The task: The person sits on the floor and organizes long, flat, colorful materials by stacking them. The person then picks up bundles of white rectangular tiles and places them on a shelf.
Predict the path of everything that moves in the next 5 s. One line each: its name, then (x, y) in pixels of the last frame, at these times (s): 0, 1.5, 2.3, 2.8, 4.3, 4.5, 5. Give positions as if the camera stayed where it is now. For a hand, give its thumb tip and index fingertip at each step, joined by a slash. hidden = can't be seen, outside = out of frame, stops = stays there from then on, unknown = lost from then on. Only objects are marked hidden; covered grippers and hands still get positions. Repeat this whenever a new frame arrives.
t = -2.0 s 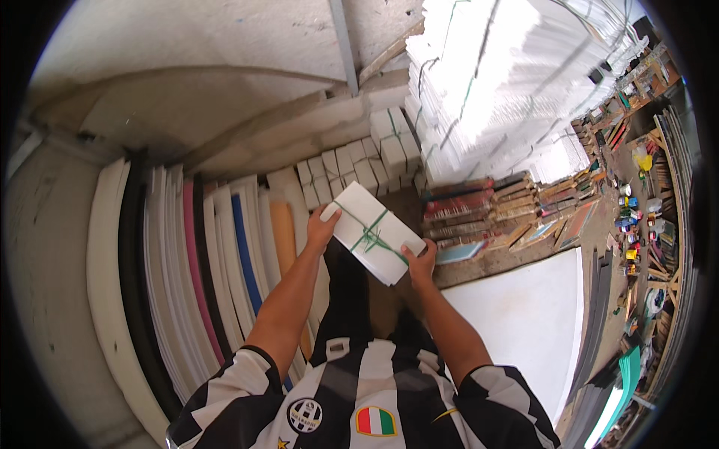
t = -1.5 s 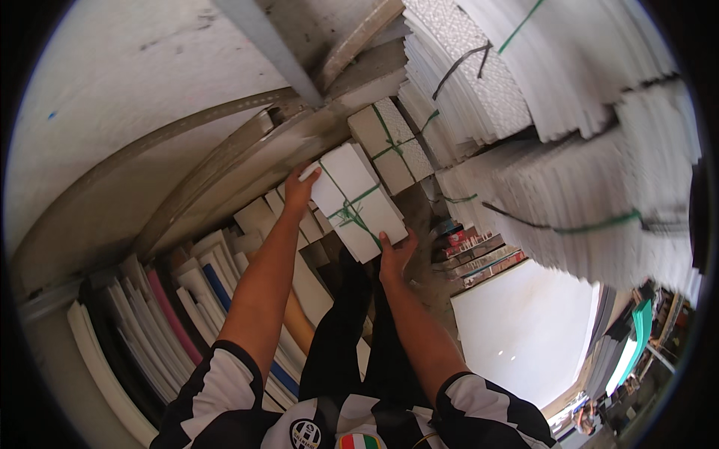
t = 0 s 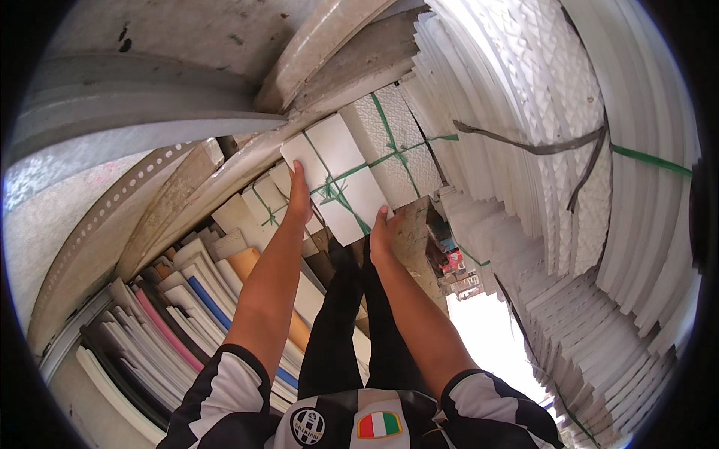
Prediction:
left hand: (296, 160)/(298, 164) (475, 384)/(466, 373) (458, 431)/(451, 423) (452, 443)/(447, 435) (452, 437)/(451, 431) (450, 426)/(450, 421) (442, 415)/(444, 407)
right hand: (383, 205)/(401, 205) (469, 383)/(468, 373) (453, 429)/(452, 422) (448, 440)/(447, 434) (448, 439)/(441, 435) (445, 428)/(435, 424) (437, 414)/(431, 412)

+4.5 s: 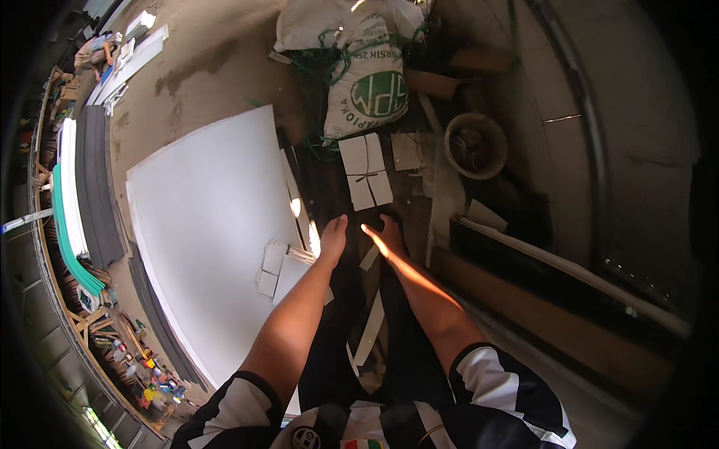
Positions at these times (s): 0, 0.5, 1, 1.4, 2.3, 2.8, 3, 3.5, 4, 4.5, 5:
white tile bundle with black tie: (365, 171) (365, 169) (356, 205) (410, 246) outside outside outside outside outside outside outside
left hand: (344, 216)/(344, 220) (355, 170)/(346, 175) (339, 211)/(329, 214) (343, 207)/(346, 206) (490, 413)/(491, 393) outside/(463, 448) outside outside outside outside outside
right hand: (362, 226)/(383, 214) (369, 186)/(382, 177) (368, 220)/(381, 208) (423, 261)/(427, 240) (441, 448)/(443, 438) outside outside outside outside outside outside

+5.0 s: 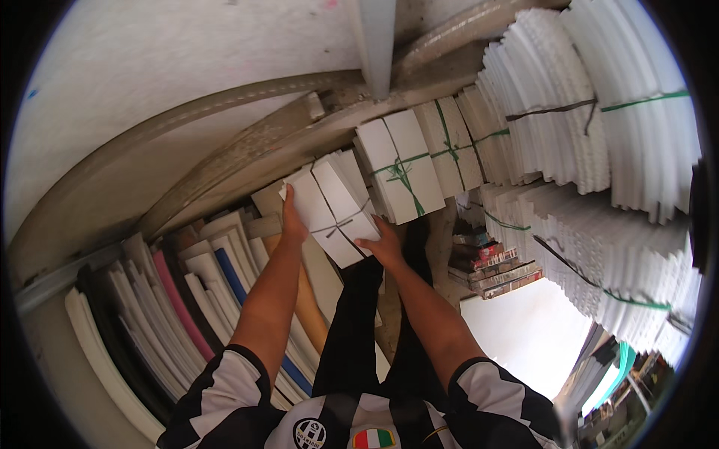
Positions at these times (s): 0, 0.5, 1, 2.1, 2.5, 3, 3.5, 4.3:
white tile bundle with black tie: (331, 210) (331, 188) (327, 191) (341, 181) (405, 205) stops
left hand: (289, 184)/(303, 184) (307, 184)/(292, 188) (309, 191)/(303, 196) (319, 192)/(317, 199) (439, 240)/(430, 241) (497, 346)/(485, 340) (476, 412)/(468, 406) (475, 439)/(472, 433)
right hand: (357, 242)/(373, 218) (358, 222)/(367, 208) (335, 176)/(350, 174) (381, 229)/(394, 227) (457, 245)/(468, 240) (488, 357)/(483, 351) (468, 416)/(461, 406) (466, 446)/(460, 438)

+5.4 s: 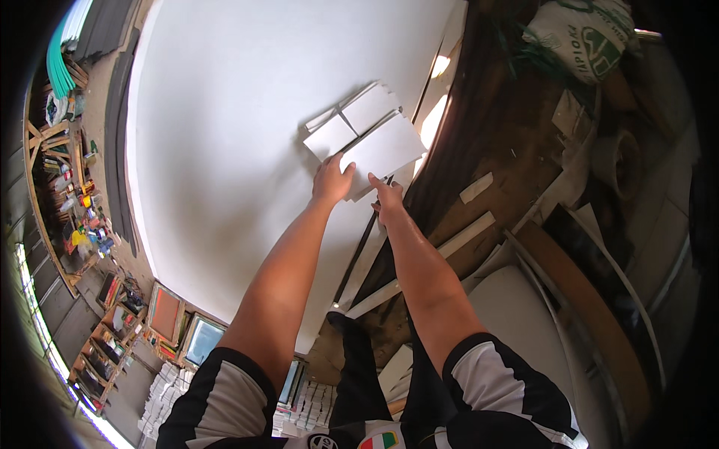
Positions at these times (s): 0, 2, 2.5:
uneven white tile bundle with dark strap: (348, 120) (279, 361) (293, 432)
untied stack of white tiles: (382, 154) (293, 335) (270, 421)
left hand: (352, 164)/(338, 155) (284, 357)/(297, 354) (287, 428)/(290, 425)
right hand: (369, 174)/(389, 183) (297, 339)/(297, 308) (268, 421)/(259, 405)

